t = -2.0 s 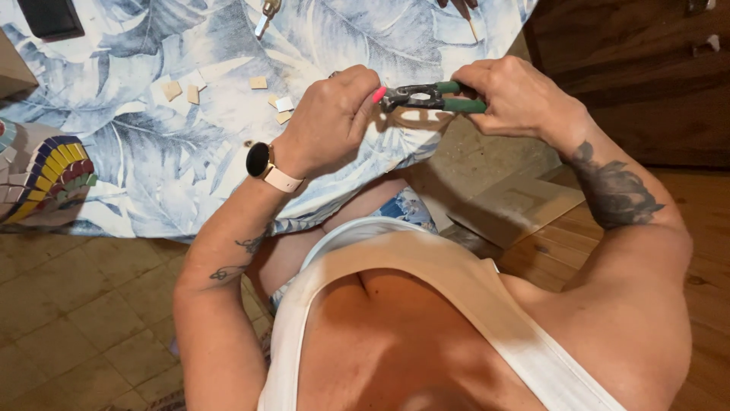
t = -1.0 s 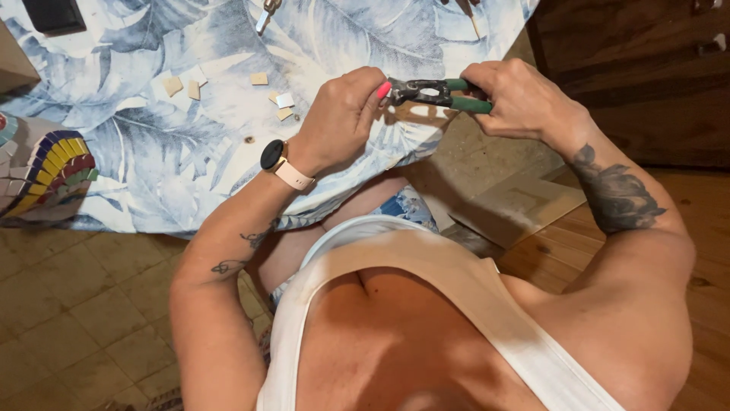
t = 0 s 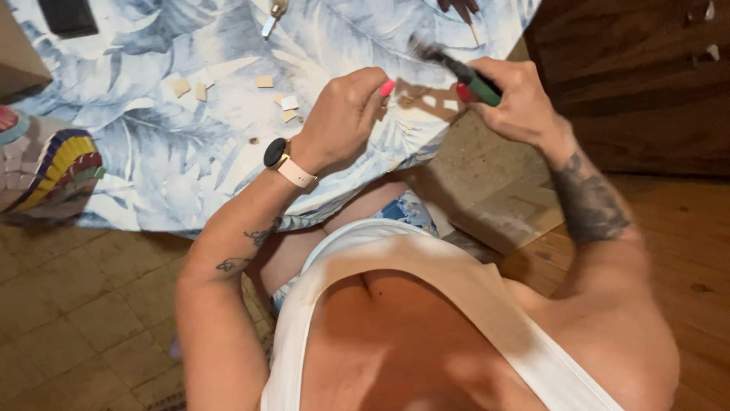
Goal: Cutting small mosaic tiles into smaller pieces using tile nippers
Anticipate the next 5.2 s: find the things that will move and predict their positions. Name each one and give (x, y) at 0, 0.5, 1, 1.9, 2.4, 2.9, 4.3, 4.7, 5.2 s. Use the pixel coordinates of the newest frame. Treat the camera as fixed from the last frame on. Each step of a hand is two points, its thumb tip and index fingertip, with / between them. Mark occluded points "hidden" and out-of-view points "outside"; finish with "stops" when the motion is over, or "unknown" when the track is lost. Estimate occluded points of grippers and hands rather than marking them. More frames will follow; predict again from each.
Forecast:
green-handled tile nippers: (459, 71) (446, 18) (441, 14) (443, 5) (439, 5) (436, 14) (452, 50) (430, 47) (438, 77)
small white mosaic tile: (205, 79) hidden hidden (236, 75) (179, 59) (238, 75) hidden hidden (391, 71)
left hand: (389, 85)/(379, 106) (204, 124)/(209, 130) (248, 97)/(234, 89) (221, 73)/(237, 57) (154, 64)/(186, 45) (223, 65)/(242, 65) (387, 77)/(390, 101) (363, 57)/(367, 68) (391, 68)/(381, 88)
right hand: (468, 94)/(462, 89) (417, 63)/(411, 54) (410, 61)/(407, 51) (417, 51)/(410, 43) (409, 57)/(405, 46) (401, 58)/(405, 45) (424, 74)/(430, 62) (433, 78)/(426, 62) (474, 96)/(458, 70)

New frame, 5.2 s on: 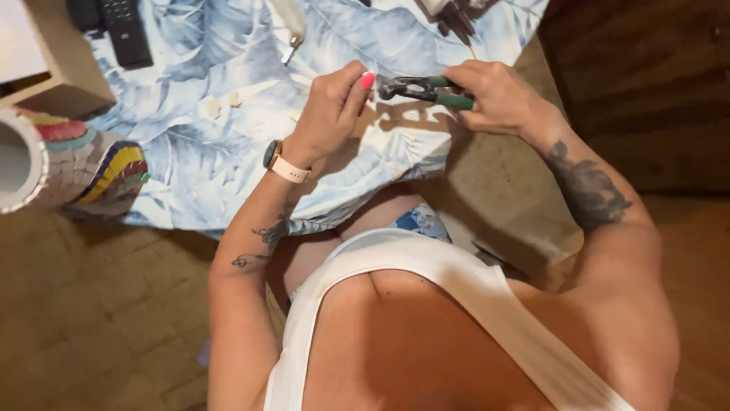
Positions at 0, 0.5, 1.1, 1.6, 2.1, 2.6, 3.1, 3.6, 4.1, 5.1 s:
green-handled tile nippers: (427, 90) (429, 94) (430, 97) (435, 99) (436, 100) (437, 102) (448, 75) (429, 89) (409, 98) (427, 106)
small white mosaic tile: (372, 82) (378, 91) (381, 95) (386, 97) (388, 99) (388, 104) (392, 98) (395, 93) (391, 93) (382, 93)
left hand: (368, 79)/(364, 98) (375, 86)/(363, 105) (378, 89)/(368, 106) (383, 91)/(373, 109) (384, 95)/(374, 111) (385, 98)/(376, 113) (382, 86)/(379, 113) (385, 92)/(390, 117) (390, 112)/(409, 131) (377, 85)/(371, 108)
right hand: (461, 106)/(445, 83) (463, 106)/(447, 84) (462, 102)/(457, 93) (468, 107)/(455, 92) (473, 108)/(454, 93) (469, 109)/(462, 105) (446, 100)/(446, 92) (402, 99)/(416, 83) (397, 123)/(394, 92) (448, 119)/(442, 110)

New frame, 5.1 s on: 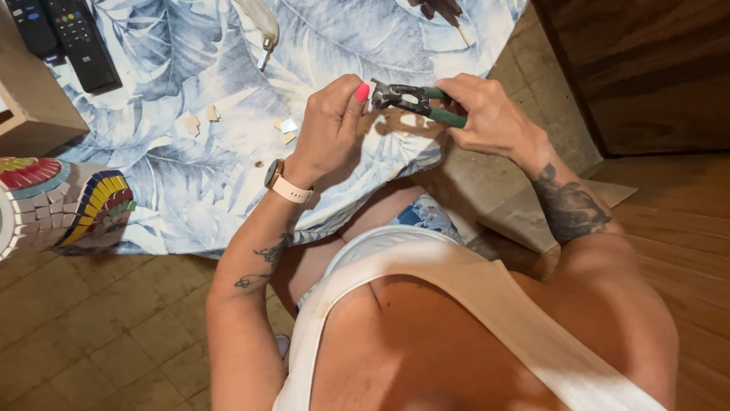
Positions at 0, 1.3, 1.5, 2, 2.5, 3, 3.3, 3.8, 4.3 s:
green-handled tile nippers: (420, 100) (424, 101) (425, 101) (426, 102) (427, 101) (425, 108) (430, 118) (447, 93) (431, 80)
small white mosaic tile: (370, 96) (375, 101) (376, 102) (378, 103) (377, 96) (375, 109) (380, 127) hidden hidden
left hand: (364, 89)/(359, 112) (369, 95)/(365, 114) (370, 97)/(367, 115) (373, 98)/(367, 118) (362, 94)/(368, 119) (368, 105)/(359, 123) (374, 126)/(361, 136) (297, 116)/(302, 128) (210, 152)/(183, 139)
right hand: (444, 112)/(436, 102) (450, 110)/(441, 104) (454, 112)/(445, 107) (451, 110)/(443, 107) (454, 111)/(444, 105) (462, 118)/(443, 106) (449, 126)/(443, 111) (447, 116)/(446, 86) (405, 115)/(397, 94)

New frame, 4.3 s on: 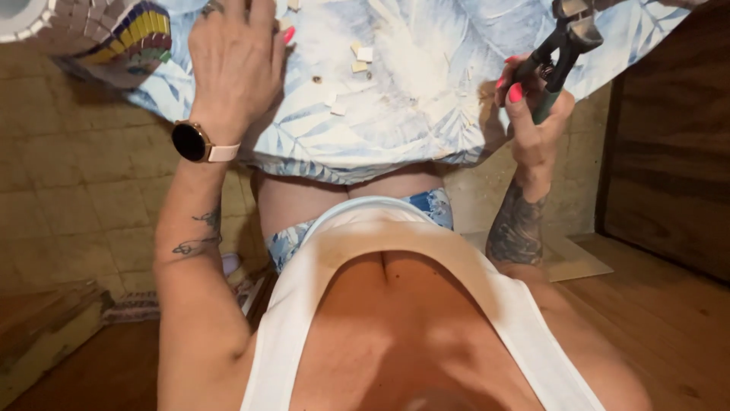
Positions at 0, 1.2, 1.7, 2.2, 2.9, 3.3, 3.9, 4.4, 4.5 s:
green-handled tile nippers: (555, 64) (529, 77) (464, 110) (484, 105) (579, 41) (549, 56) (529, 76) (521, 80) (520, 80)
small white mosaic tile: hidden hidden (432, 105) (455, 109) hidden hidden hidden (484, 60) (482, 61)
left hand: (285, 28)/outside (411, 93)/(411, 79) (422, 115)/(425, 87) (451, 116)/(451, 124) (484, 21)/(458, 44) (455, 5)/(439, 37) (484, 33)/(462, 55) (485, 48)/(460, 66) (485, 49)/(460, 65)
right hand: (511, 88)/(507, 63) (450, 109)/(480, 74) (434, 122)/(452, 90) (446, 120)/(469, 92) (540, 67)/(541, 51) (547, 89)/(538, 63) (563, 107)/(561, 91) (544, 98)/(552, 78) (546, 98)/(551, 76)

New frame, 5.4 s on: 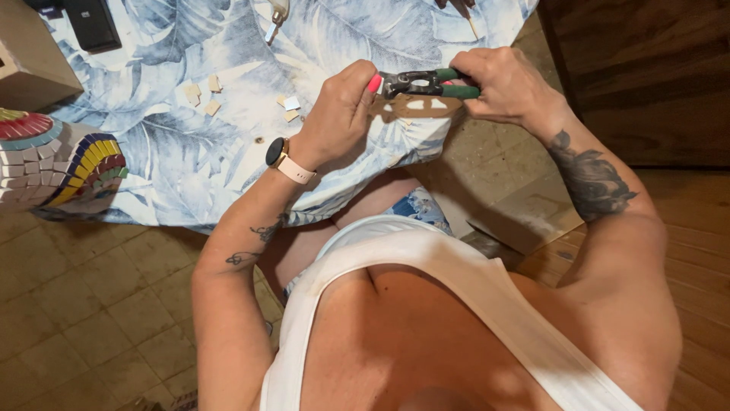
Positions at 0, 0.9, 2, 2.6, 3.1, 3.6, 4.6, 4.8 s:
green-handled tile nippers: (430, 83) (433, 84) (425, 68) (430, 65) (429, 59) (416, 79) (418, 86) (421, 88)
small white mosaic tile: (380, 87) (384, 89) (401, 78) (392, 102) (377, 87) (362, 73) (371, 78) (374, 82)
left hand: (374, 79)/(367, 99) (381, 84)/(371, 99) (387, 73)/(388, 99) (391, 95)/(395, 121) (365, 72)/(360, 98) (354, 62)/(354, 89) (365, 73)/(355, 92) (368, 75)/(366, 94)
right hand: (459, 86)/(464, 78) (470, 93)/(457, 79) (397, 88)/(418, 57) (399, 103)/(398, 81) (431, 80)/(423, 56) (446, 95)/(431, 83) (438, 98)/(437, 93) (454, 99)/(444, 94)

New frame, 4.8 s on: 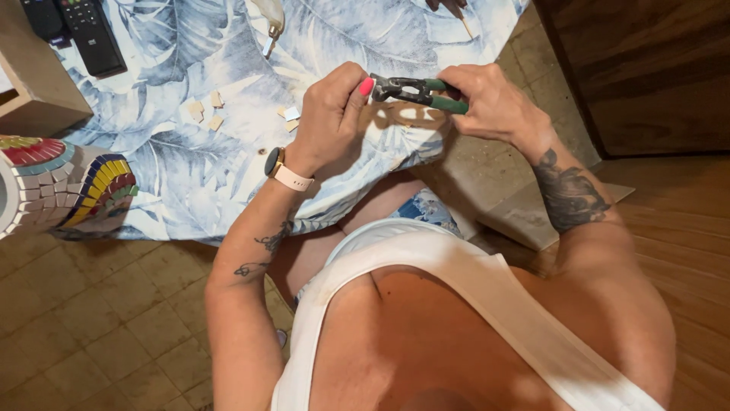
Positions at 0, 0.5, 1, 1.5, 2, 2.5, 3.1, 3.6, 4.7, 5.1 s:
green-handled tile nippers: (420, 91) (423, 89) (424, 87) (424, 90) (423, 91) (425, 91) (453, 67) (449, 23) (393, 84) (408, 68)
small white mosaic tile: hidden hidden hidden hidden hidden hidden hidden hidden (311, 117) (382, 82)
left hand: (366, 82)/(365, 101) (367, 80)/(365, 100) (369, 83)/(364, 100) (371, 84)/(364, 102) (369, 84)/(366, 102) (370, 85)/(366, 104) (364, 79)/(359, 100) (226, 133)/(220, 147) (325, 115)/(297, 125) (373, 72)/(363, 71)
right hand: (453, 100)/(443, 95) (448, 94)/(447, 92) (454, 98)/(443, 89) (452, 100)/(444, 93) (455, 100)/(447, 97) (450, 100)/(448, 99) (459, 88)/(443, 72) (417, 66)/(411, 58) (360, 126)/(366, 95) (378, 91)/(395, 50)

